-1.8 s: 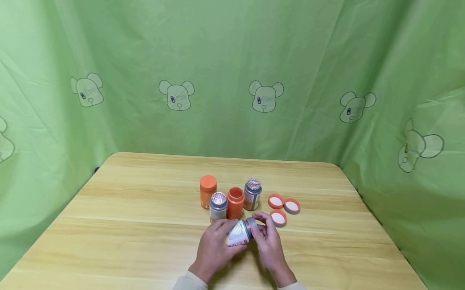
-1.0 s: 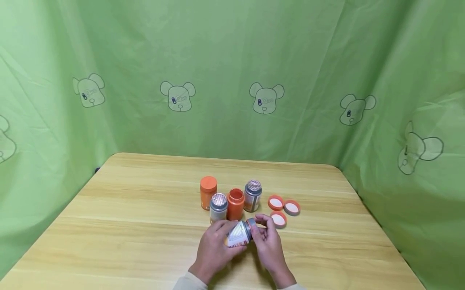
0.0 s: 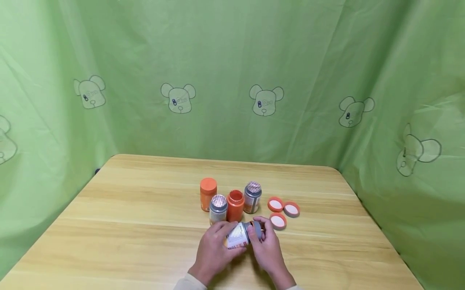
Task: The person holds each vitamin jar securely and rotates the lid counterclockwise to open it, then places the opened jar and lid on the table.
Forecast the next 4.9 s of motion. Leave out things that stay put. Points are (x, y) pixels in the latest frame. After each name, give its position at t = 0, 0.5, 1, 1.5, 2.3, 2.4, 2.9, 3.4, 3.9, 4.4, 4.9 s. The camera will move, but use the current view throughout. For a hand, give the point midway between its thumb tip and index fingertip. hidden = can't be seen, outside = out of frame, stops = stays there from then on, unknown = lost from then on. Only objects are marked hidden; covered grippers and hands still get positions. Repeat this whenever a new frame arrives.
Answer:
gray vitamin jar with white label: (237, 235) (237, 236) (235, 232) (222, 220) (189, 203) (187, 203) stops
gray lid with orange and white interior: (257, 230) (259, 229) (259, 229) (268, 227) (297, 219) (297, 219) (298, 223) stops
left hand: (253, 234) (252, 233) (249, 230) (238, 217) (208, 202) (206, 200) (203, 198) (202, 196) (209, 185) (221, 189) (222, 184)
right hand: (262, 220) (264, 219) (265, 218) (272, 219) (301, 213) (302, 213) (303, 218) (302, 218) (303, 209) (292, 206) (289, 207)

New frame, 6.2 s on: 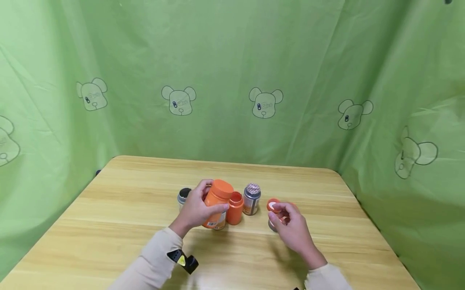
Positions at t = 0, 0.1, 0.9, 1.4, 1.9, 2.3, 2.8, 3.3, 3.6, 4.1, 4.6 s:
orange vitamin jar with foil seal: (217, 208) (219, 208) (237, 220) stops
solid orange lid: (222, 188) (224, 189) (250, 216) stops
left hand: (235, 194) (238, 194) (254, 218) (255, 220) stops
right hand: (281, 209) (279, 208) (254, 210) (253, 212) (252, 212) (252, 213) (254, 211) stops

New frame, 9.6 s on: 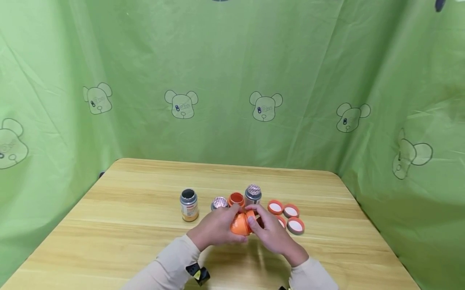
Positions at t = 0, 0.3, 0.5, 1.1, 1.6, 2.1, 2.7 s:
solid orange lid: (251, 220) (251, 220) (252, 220) (252, 220) (260, 215) (283, 208) (287, 199)
right hand: (256, 212) (255, 213) (256, 213) (257, 214) (265, 210) (286, 203) (296, 200)

